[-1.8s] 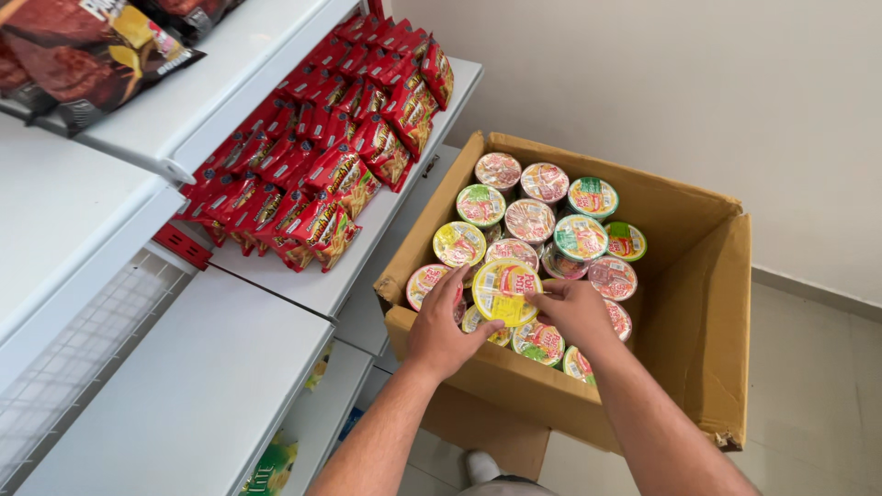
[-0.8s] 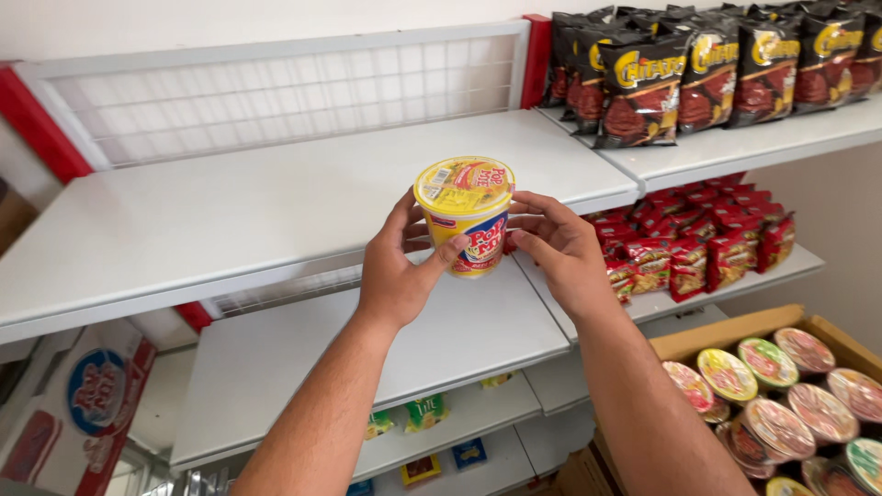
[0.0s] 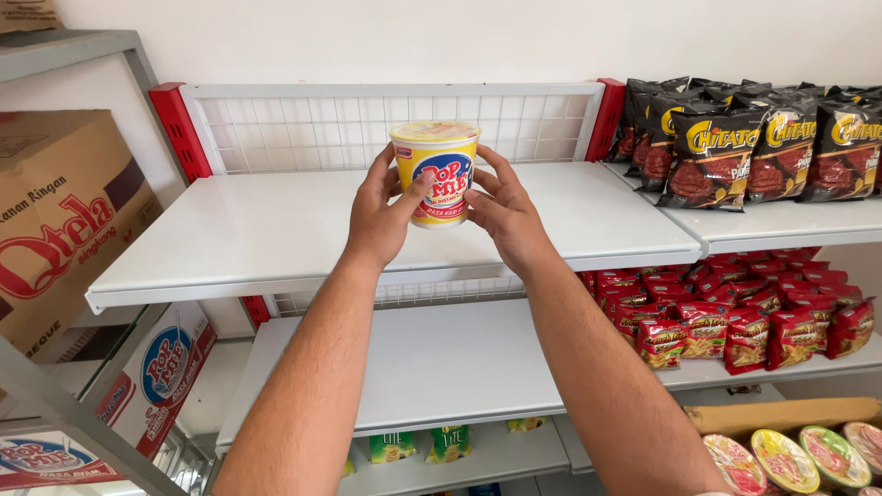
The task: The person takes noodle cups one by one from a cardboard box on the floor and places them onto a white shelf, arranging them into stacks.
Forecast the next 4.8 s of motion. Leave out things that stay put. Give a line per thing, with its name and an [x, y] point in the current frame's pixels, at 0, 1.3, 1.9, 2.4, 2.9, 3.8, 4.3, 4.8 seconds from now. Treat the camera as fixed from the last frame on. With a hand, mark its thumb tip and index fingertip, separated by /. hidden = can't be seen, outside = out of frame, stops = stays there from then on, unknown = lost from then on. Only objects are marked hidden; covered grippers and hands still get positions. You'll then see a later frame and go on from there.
yellow Pop Mie noodle cup: [436, 174] [449, 149] [470, 151] [572, 167] [593, 163] [584, 146] stops
left hand: [437, 171]/[405, 141] [434, 142]/[415, 132] [445, 160]/[433, 129] [494, 241]/[488, 214] [494, 248]/[489, 250] stops
right hand: [468, 193]/[473, 147] [442, 175]/[479, 126] [466, 167]/[478, 137] [555, 195]/[592, 162] [583, 182]/[613, 156] [574, 162]/[611, 139] [569, 159]/[605, 138] [567, 161]/[612, 144]

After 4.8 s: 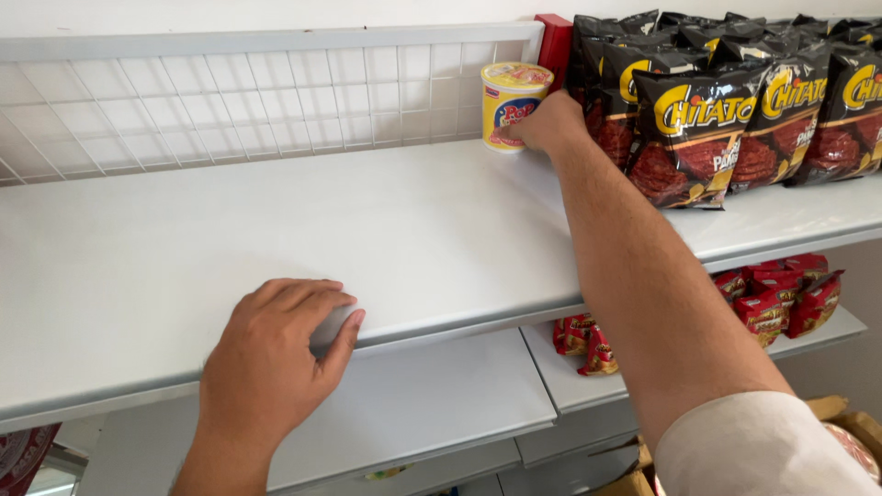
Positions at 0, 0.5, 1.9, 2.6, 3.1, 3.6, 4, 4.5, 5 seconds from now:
yellow Pop Mie noodle cup: [746, 484] [746, 484] [813, 470] [771, 355] [332, 225] [276, 195] [270, 174] [273, 178] [303, 155]
left hand: [354, 315]/[349, 307] [538, 434]/[530, 433] outside [759, 407]/[688, 271] [353, 275]/[233, 169] [228, 223]/[176, 142] [159, 184]/[217, 151] [178, 182]/[204, 143] [218, 189]/[208, 131]
right hand: [493, 136]/[553, 108] [775, 328]/[812, 305] outside/[821, 433] [794, 395]/[856, 247] [363, 259]/[378, 141] [302, 213]/[319, 113] [317, 189]/[340, 108] [242, 221]/[323, 109] [327, 145]/[317, 133]

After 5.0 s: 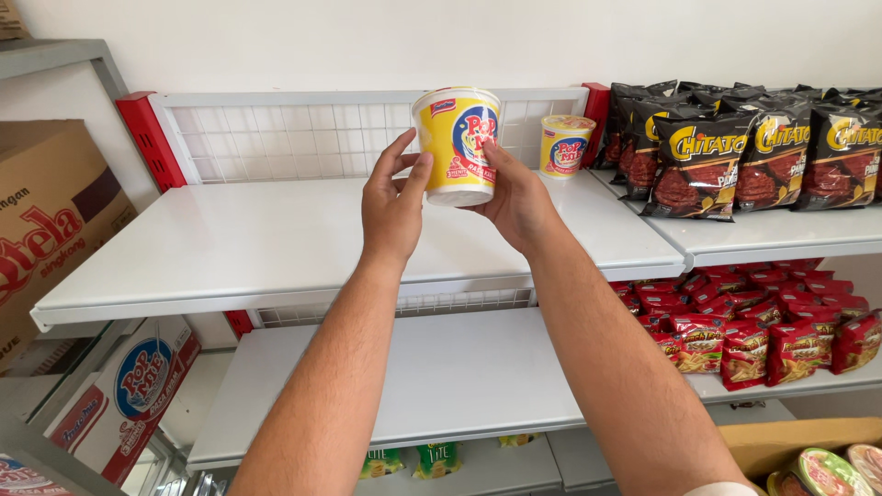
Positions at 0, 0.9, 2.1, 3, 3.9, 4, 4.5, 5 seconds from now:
yellow Pop Mie noodle cup: [458, 146] [454, 167] [575, 94] stops
red Pop Mie noodle cup: [724, 491] [724, 491] [724, 491] [724, 491] [724, 491] [724, 491] [723, 487] [817, 426]
left hand: [429, 153]/[413, 133] [466, 169]/[422, 148] [471, 253]/[451, 254] [472, 253]/[454, 248] [742, 495]/[733, 488] outside outside [790, 450]/[769, 385]
right hand: [481, 135]/[460, 139] [449, 199]/[482, 140] [566, 104]/[588, 85] [582, 114]/[618, 82] [831, 451]/[842, 441] [787, 459]/[807, 436] outside/[751, 454] [850, 434]/[864, 377]

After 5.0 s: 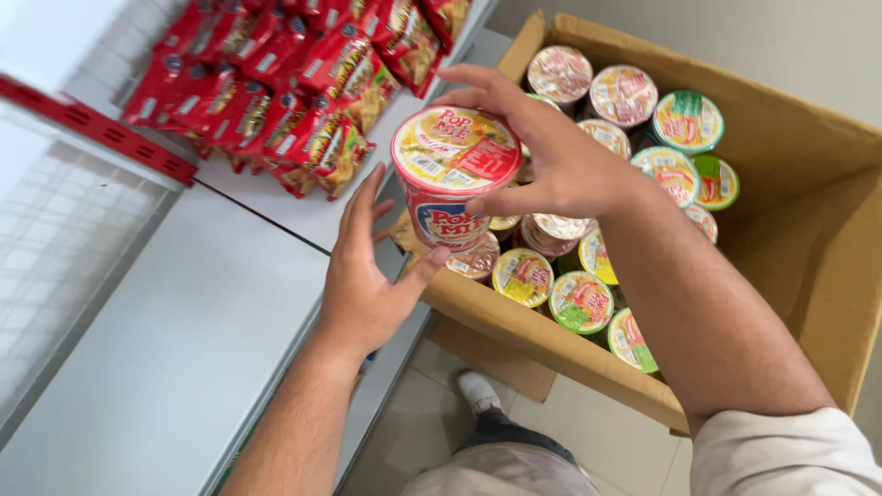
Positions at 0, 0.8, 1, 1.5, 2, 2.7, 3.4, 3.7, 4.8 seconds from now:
red Pop Mie noodle cup: [453, 176] hidden hidden hidden hidden hidden hidden hidden outside

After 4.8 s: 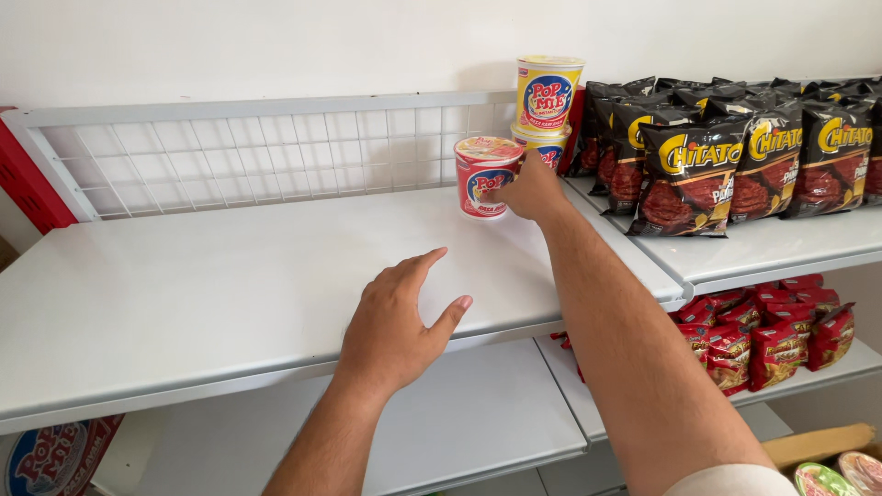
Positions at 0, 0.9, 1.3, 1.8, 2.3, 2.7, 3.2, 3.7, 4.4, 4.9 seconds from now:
red Pop Mie noodle cup: [487, 176] [478, 162] [479, 160] stops
white and brown Pop Mie noodle cup: hidden hidden hidden hidden outside outside outside outside [552, 245] [365, 206]
left hand: [461, 300]/[438, 256] [465, 320]/[447, 263] [468, 317]/[449, 266] [478, 327]/[463, 293] [663, 452]/[667, 426] outside outside outside/[866, 408] [540, 265]/[497, 208] [346, 227]/[292, 173]
right hand: [483, 199]/[519, 158] [470, 184]/[501, 167] [470, 182]/[500, 166] [560, 191]/[581, 176] outside outside outside outside [605, 250]/[572, 225] [417, 194]/[397, 183]

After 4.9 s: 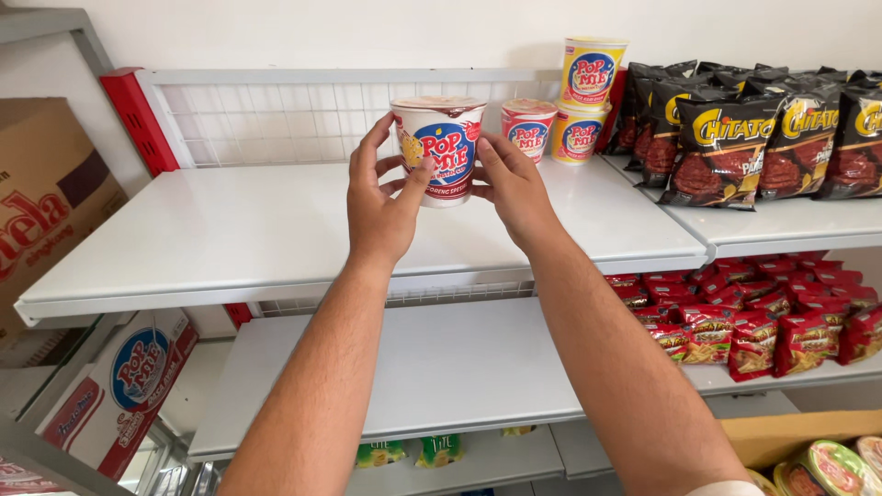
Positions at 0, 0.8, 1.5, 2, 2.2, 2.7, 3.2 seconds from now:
white and brown Pop Mie noodle cup: [440, 150] [400, 126] [428, 117] [426, 140] [442, 155] [474, 175] [469, 149]
left hand: [430, 159]/[389, 117] [378, 136]/[353, 109] [414, 144]/[379, 101] [438, 153]/[381, 115] [456, 170]/[401, 126] [458, 218]/[440, 176] [456, 229]/[434, 209]
right hand: [482, 142]/[464, 136] [413, 152]/[443, 122] [471, 131]/[438, 143] [435, 183]/[451, 125] [451, 162]/[498, 104] [469, 189]/[502, 148] [466, 157]/[504, 123]

